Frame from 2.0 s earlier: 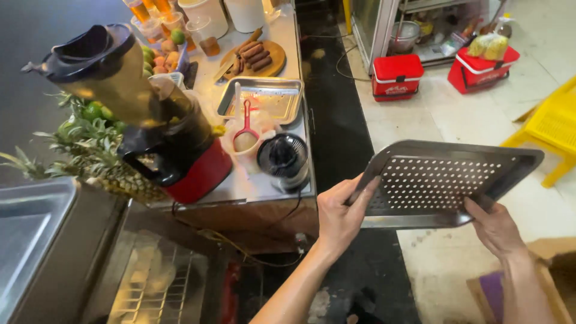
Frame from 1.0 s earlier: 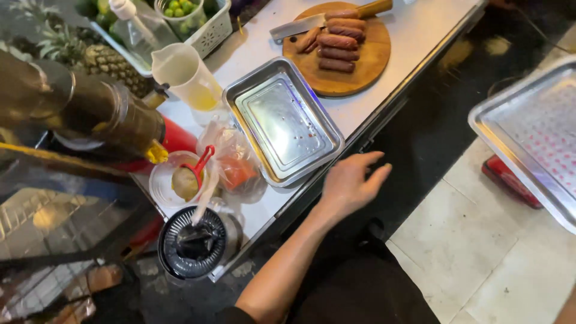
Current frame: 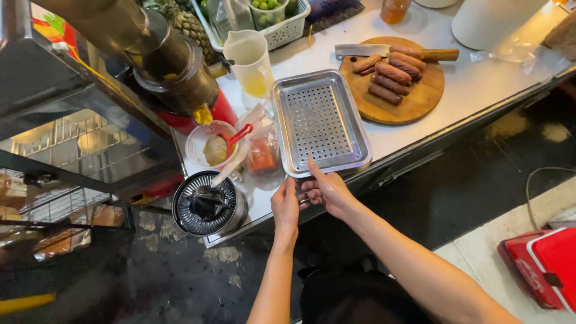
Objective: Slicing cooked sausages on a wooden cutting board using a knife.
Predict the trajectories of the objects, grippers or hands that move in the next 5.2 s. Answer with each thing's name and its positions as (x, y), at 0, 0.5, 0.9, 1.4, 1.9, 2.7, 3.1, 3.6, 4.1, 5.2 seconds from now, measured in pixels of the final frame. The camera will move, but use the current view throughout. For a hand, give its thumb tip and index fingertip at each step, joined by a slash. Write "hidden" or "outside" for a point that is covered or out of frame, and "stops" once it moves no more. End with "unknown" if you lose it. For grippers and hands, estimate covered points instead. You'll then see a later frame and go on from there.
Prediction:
perforated metal tray: (320, 122) (316, 127) (333, 125) stops
wooden-handled knife: (394, 52) (394, 52) (394, 52) (394, 52) (386, 51) (415, 47) (419, 44) (416, 44) (413, 44) (423, 47)
thin dark sausage slice: hidden hidden hidden hidden hidden hidden hidden hidden (298, 120) (340, 103)
left hand: (292, 177)/(295, 178) (297, 184)/(287, 174) (367, 163)/(362, 157) (433, 124)/(421, 109) (410, 106)/(365, 85) (389, 117)/(362, 103) (369, 90)/(367, 86) (365, 95)/(362, 97) (308, 130)/(302, 130) (418, 112)/(372, 84)
right hand: (307, 160)/(307, 178) (410, 184)/(391, 192) (567, 206)/(549, 190) (506, 111)/(496, 100) (425, 67)/(405, 50) (439, 75)/(426, 61) (441, 73)/(428, 59) (441, 74)/(428, 58) (440, 70)/(428, 61) (453, 77)/(441, 65)

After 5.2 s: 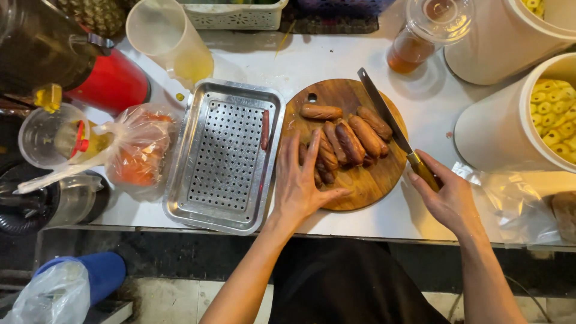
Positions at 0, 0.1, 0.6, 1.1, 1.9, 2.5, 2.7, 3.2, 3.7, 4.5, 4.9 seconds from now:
wooden-handled knife: (398, 131) (399, 131) (401, 129) (406, 128) (414, 126) (340, 169) (389, 154) (405, 162) (389, 139) (407, 155) (412, 157)
light brown sausage: (321, 112) (321, 112) (321, 112) (325, 110) (301, 169) (314, 167) (314, 171) hidden hidden (298, 145) (298, 145)
left hand: (350, 192)/(318, 132) (358, 189)/(329, 131) (366, 166)/(346, 112) (313, 121)/(321, 102) (309, 180)/(291, 167) (311, 177)/(301, 160) (319, 182)/(304, 161) (368, 179)/(357, 130) (350, 151)/(348, 107) (369, 157)/(381, 109) (346, 201)/(357, 153)
right hand: (414, 180)/(417, 155) (414, 181)/(418, 156) (412, 176)/(415, 149) (412, 173)/(420, 147) (416, 169)/(424, 142) (354, 217)/(360, 182) (390, 196)/(401, 168) (407, 195)/(409, 172) (390, 175)/(392, 151) (403, 188)/(404, 168) (409, 193)/(407, 174)

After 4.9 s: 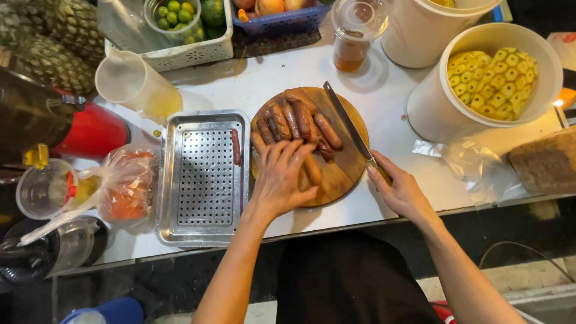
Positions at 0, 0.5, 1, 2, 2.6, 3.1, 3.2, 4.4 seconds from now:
wooden-handled knife: (356, 137) (358, 144) (357, 147) (359, 141) (362, 154) (362, 154) (361, 153) (361, 157)
brown sausage: (311, 167) (282, 171) stops
reddish-brown sausage: (328, 131) (328, 131) (330, 120) (342, 132) (341, 132) (342, 131) (341, 131) (346, 126)
left hand: (316, 190)/(314, 144) (329, 147)/(325, 136) (345, 140)/(336, 127) (342, 149)/(340, 137) (342, 151)/(341, 137) (343, 150)/(342, 138) (344, 149)/(342, 138) (336, 148)/(333, 139)
right hand: (370, 171)/(367, 155) (376, 175)/(369, 159) (377, 181)/(369, 163) (377, 171)/(370, 162) (383, 188)/(376, 177) (383, 187)/(376, 177) (383, 186)/(376, 176) (388, 191)/(379, 180)

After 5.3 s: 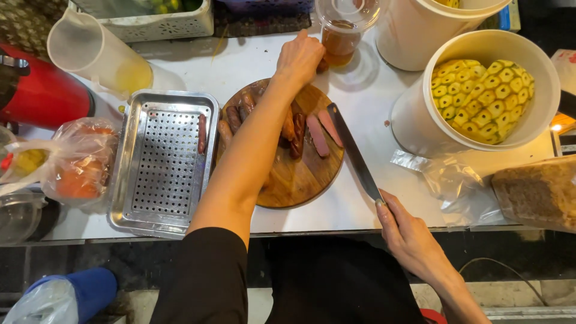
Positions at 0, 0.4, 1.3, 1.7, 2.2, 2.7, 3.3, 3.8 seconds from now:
wooden-handled knife: (361, 166) (344, 173) (332, 164) (327, 163) (329, 162) (324, 156) (339, 153) (349, 142)
orange-brown sausage: (320, 63) (284, 80) (276, 144) (272, 167) stops
dark brown sausage: (298, 133) (298, 133) (299, 142) (299, 139) (298, 135) (311, 144) (314, 154) (314, 154)
dark red sausage: (278, 103) (278, 103) (278, 103) (278, 103) (278, 103) (278, 103) (295, 96) (300, 93)
left hand: (306, 58)/(312, 58) (289, 84)/(285, 90) (303, 160)/(297, 167) (248, 152)/(231, 151) (312, 155)/(298, 134) (314, 156)/(310, 141) (307, 113)/(299, 99) (307, 101)/(300, 107)
right hand: (381, 210)/(375, 196) (367, 210)/(365, 198) (352, 199)/(347, 188) (348, 198)/(342, 186) (349, 198)/(342, 186) (343, 197)/(341, 180) (355, 199)/(356, 180) (364, 186)/(362, 172)

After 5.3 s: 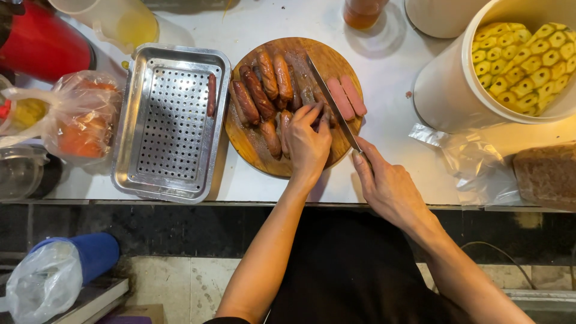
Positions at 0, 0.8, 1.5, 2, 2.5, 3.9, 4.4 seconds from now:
wooden-handled knife: (339, 115) (344, 127) (333, 112) (347, 136) (348, 154) (338, 128) (337, 132)
orange-brown sausage: (286, 131) (286, 131) (286, 131) (286, 131) (294, 129) (320, 109) (319, 111)
left hand: (329, 116)/(324, 102) (328, 116)/(321, 103) (326, 117)/(320, 103) (323, 120)/(317, 106) (296, 119)/(285, 124) (322, 124)/(317, 109) (322, 126)/(317, 110)
right hand: (358, 158)/(353, 143) (362, 168)/(356, 152) (350, 152)/(347, 140) (367, 176)/(362, 160) (372, 195)/(365, 177) (356, 169)/(352, 153) (356, 178)/(351, 160)

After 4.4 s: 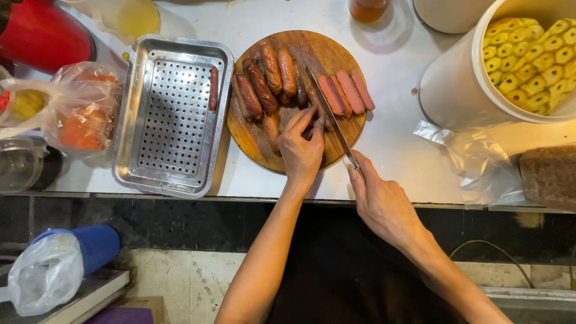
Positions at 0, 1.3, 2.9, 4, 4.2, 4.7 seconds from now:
wooden-handled knife: (336, 128) (337, 133) (383, 107) (363, 125) (362, 118) (372, 107)
left hand: (321, 121)/(316, 105) (315, 122)/(312, 107) (344, 127)/(338, 115) (323, 129)/(318, 131) (330, 129)/(330, 134) (346, 111)/(352, 97)
right hand: (354, 174)/(350, 156) (351, 171)/(348, 158) (397, 148)/(396, 132) (382, 157)/(374, 142) (380, 152)/(374, 140) (380, 144)/(378, 130)

